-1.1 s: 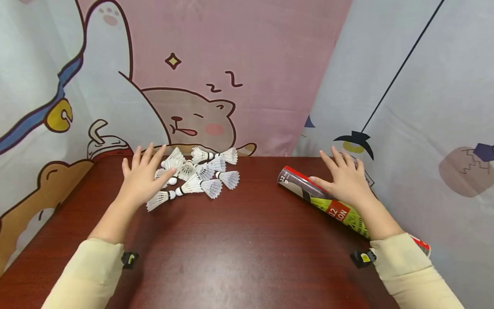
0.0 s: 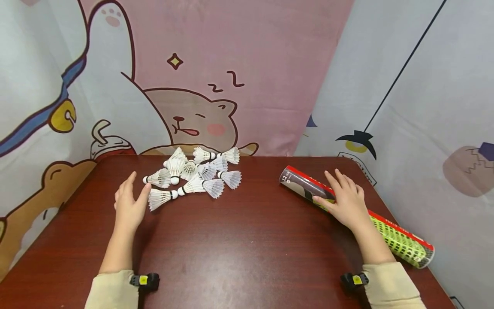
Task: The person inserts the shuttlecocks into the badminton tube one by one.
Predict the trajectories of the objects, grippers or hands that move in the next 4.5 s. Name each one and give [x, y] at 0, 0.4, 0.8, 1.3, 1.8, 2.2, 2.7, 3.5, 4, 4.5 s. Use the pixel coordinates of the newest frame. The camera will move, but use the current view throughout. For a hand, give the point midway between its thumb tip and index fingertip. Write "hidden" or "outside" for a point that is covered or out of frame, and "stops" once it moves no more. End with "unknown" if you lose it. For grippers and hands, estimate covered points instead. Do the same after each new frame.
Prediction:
red and green shuttlecock tube: [349, 213] [349, 213] [349, 213] [349, 213] [349, 213] [349, 212] [349, 212] [348, 209] [344, 206] [337, 203]
white shuttlecock: [162, 198] [162, 198] [162, 198] [162, 198] [162, 198] [162, 198] [162, 198] [161, 197] [160, 194] [164, 188]
left hand: [146, 178] [146, 186] [147, 189] [151, 192] [154, 196] [155, 197] [155, 198] [153, 197] [151, 193] [154, 189]

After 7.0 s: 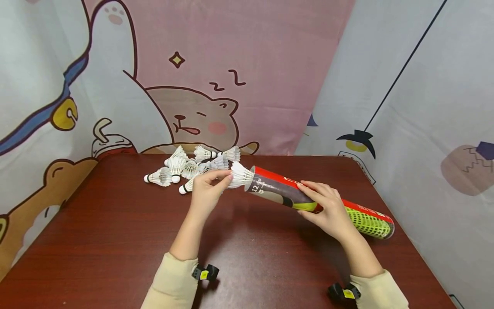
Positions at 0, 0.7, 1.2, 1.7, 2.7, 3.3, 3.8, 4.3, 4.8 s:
left hand: [237, 175] [247, 181] [252, 185] [253, 186] [241, 181] [192, 164] [165, 172] [164, 177] [163, 176]

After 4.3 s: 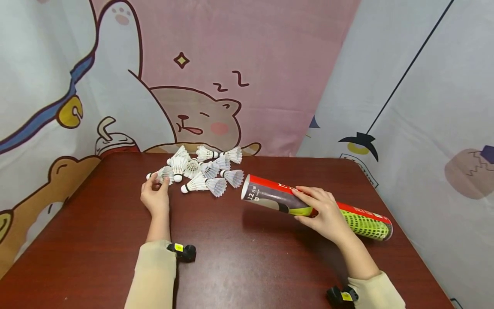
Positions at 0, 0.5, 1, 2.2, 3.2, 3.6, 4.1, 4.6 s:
white shuttlecock: [162, 176] [164, 175] [163, 175] [166, 169] [189, 162] [203, 166] [223, 178] [231, 183]
left hand: [166, 176] [166, 175] [161, 177] [157, 171] [180, 158] [195, 161] [216, 171] [227, 176]

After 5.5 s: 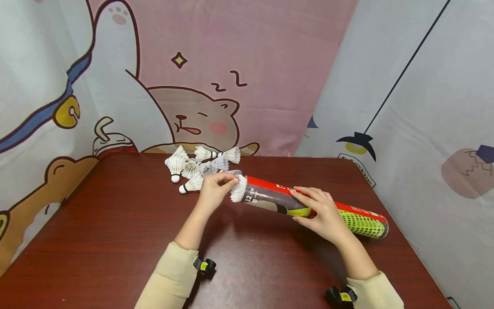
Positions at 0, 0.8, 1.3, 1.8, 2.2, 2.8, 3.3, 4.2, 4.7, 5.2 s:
left hand: [243, 181] [250, 188] [251, 186] [238, 177] [220, 172] [220, 179] [221, 181] [218, 184] [216, 182] [214, 177]

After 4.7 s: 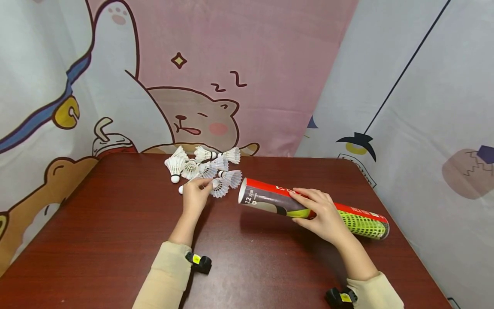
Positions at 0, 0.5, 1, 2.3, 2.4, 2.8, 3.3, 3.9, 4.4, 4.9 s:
bluish-white shuttlecock: [218, 186] [217, 182] [215, 180] [226, 181] [229, 183] [236, 187] [241, 189] [243, 191] hidden hidden
left hand: [216, 182] [214, 178] [213, 173] [222, 172] [224, 173] [234, 178] [244, 183] [249, 187] [251, 189] [246, 184]

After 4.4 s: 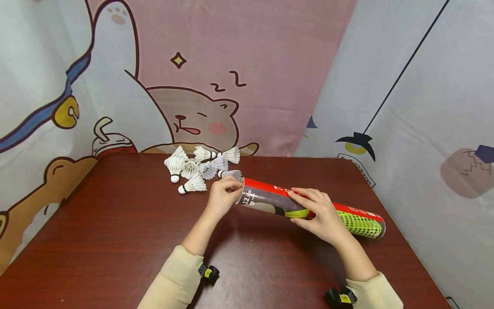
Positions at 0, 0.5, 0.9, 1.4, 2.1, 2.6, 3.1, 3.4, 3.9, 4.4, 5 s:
white shuttlecock: [194, 185] [194, 185] [194, 185] [194, 185] [194, 185] [194, 183] [198, 184] [198, 186] [199, 186] [200, 180] [204, 174]
left hand: [250, 189] [245, 183] [228, 175] [212, 173] [206, 176] [207, 178] [204, 181] [203, 181] [200, 179] [196, 173] [200, 166]

